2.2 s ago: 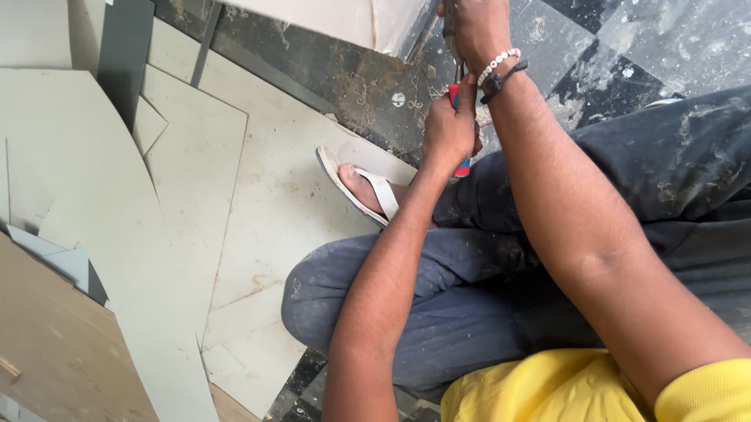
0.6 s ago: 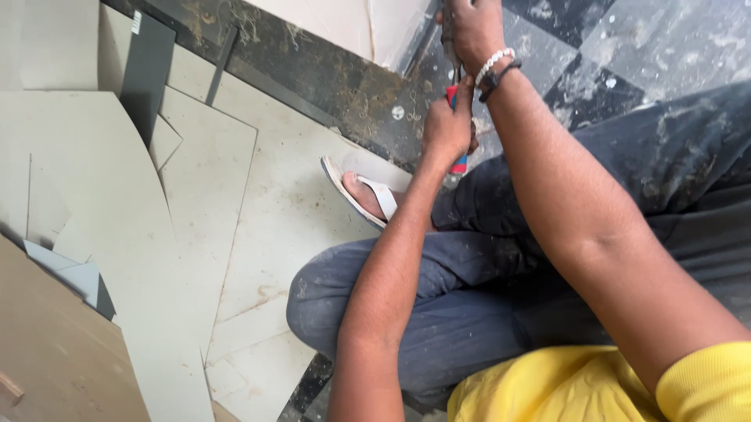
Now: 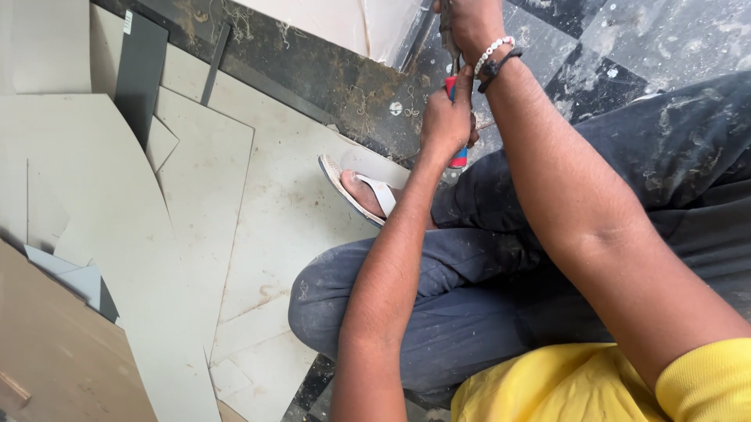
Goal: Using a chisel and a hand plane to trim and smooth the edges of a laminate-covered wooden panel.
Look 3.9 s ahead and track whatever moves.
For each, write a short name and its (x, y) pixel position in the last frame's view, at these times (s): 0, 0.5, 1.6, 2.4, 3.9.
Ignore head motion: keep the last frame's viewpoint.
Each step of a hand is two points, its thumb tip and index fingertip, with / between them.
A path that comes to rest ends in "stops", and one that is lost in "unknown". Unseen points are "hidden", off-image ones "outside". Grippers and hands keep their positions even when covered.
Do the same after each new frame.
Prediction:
chisel with blue and red handle: (453, 81) (455, 74) (456, 60) (456, 58) (459, 50)
left hand: (469, 67)/(471, 116) (470, 63)/(471, 109) (473, 46)/(474, 97) (476, 40)/(474, 93) (479, 32)/(477, 78)
right hand: outside/(440, 3) outside outside outside outside

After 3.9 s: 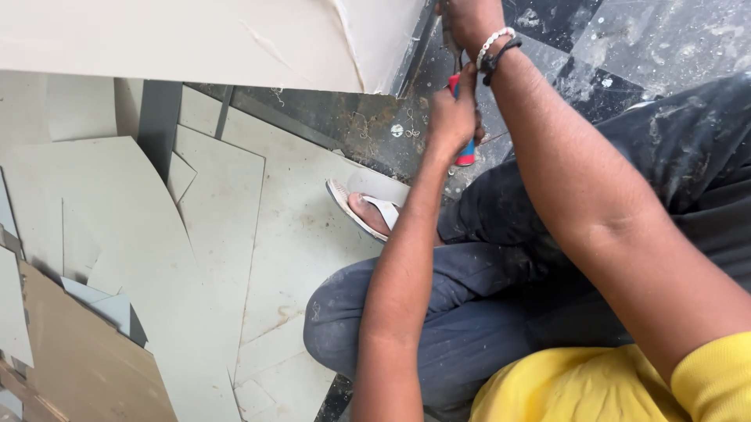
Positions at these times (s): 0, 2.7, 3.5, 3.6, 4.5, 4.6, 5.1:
chisel with blue and red handle: (456, 77) (520, 32) (501, 81) (488, 89) (471, 73) (469, 74) (471, 67)
left hand: (472, 64)/(475, 106) (496, 18)/(479, 37) (468, 62)/(465, 72) (460, 86)/(483, 104) (479, 93)/(482, 121) (479, 92)/(481, 120) (479, 87)/(485, 115)
right hand: outside/(444, 3) outside outside outside outside outside outside

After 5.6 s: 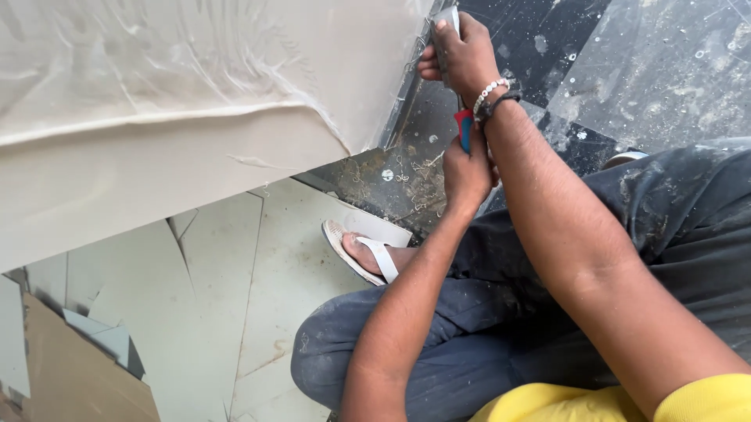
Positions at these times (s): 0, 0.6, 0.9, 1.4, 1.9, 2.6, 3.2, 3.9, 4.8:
chisel with blue and red handle: (462, 111) (461, 114) (468, 106) (486, 94) (472, 110) (446, 113) (446, 119) (445, 101) (439, 97)
left hand: (479, 122)/(489, 149) (475, 127)/(483, 156) (484, 118)/(491, 148) (503, 102)/(512, 125) (485, 125)/(492, 151) (456, 127)/(460, 156) (459, 126)/(459, 157) (458, 122)/(458, 154) (452, 117)/(434, 135)
right hand: (444, 19)/(436, 30) (452, 24)/(440, 33) (453, 12)/(443, 23) (447, 9)/(441, 24) (460, 19)/(449, 24) (449, 19)/(437, 34) (445, 20)/(436, 38) (448, 9)/(440, 27) (463, 0)/(444, 15)

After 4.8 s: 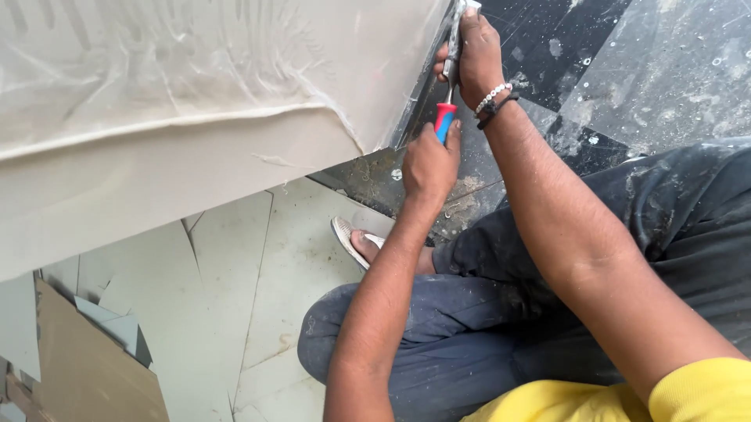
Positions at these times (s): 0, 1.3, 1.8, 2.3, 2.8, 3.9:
chisel with blue and red handle: (447, 103) (501, 118) stops
left hand: (459, 123)/(441, 139) (455, 92)/(443, 96) (380, 167)/(374, 166) (380, 171)/(376, 169) (381, 171)/(377, 168) (390, 160)/(379, 166)
right hand: (473, 11)/(454, 25) (497, 53)/(551, 28) (475, 50)/(488, 35) (440, 58)/(442, 57) (435, 60)/(440, 59) (418, 85)/(425, 74)

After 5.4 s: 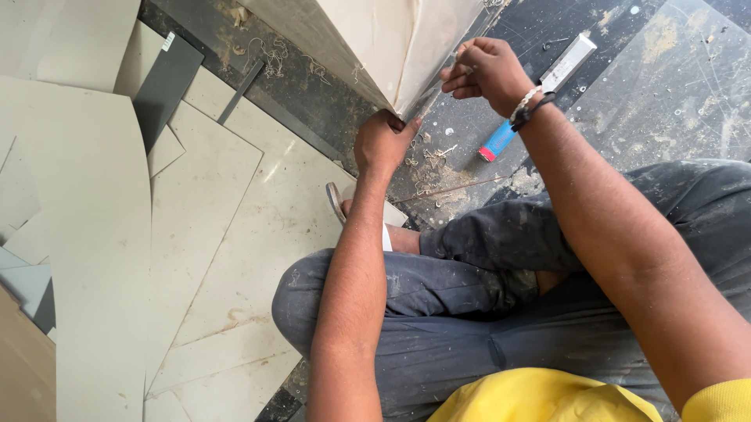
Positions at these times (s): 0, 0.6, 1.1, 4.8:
left hand: (420, 122)/(402, 131) (420, 122)/(403, 131) (425, 136)/(404, 142) (577, 62)/(550, 72)
right hand: (460, 48)/(456, 61) (452, 74)/(445, 86) (481, 38)/(493, 50) outside

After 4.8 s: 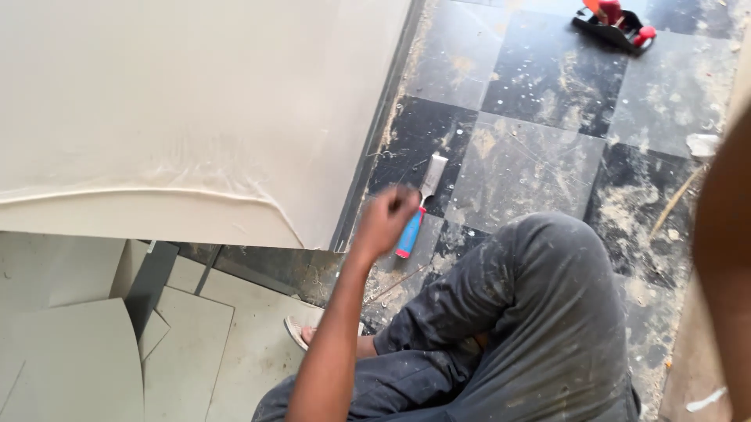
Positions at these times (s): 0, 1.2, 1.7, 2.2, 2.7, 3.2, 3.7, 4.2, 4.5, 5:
chisel with blue and red handle: (421, 207) (425, 207) (418, 210) (414, 207) (410, 208) (401, 215) (414, 209) (403, 193) (398, 199) (385, 219)
left hand: (418, 197)/(413, 203) (437, 220)/(425, 210) (417, 259)/(398, 245) (414, 251)/(399, 245) (402, 252)/(397, 257) (385, 250)/(404, 265) (426, 246)/(430, 259) (405, 247)/(419, 246) (399, 252)/(408, 250) (389, 235)/(382, 245)

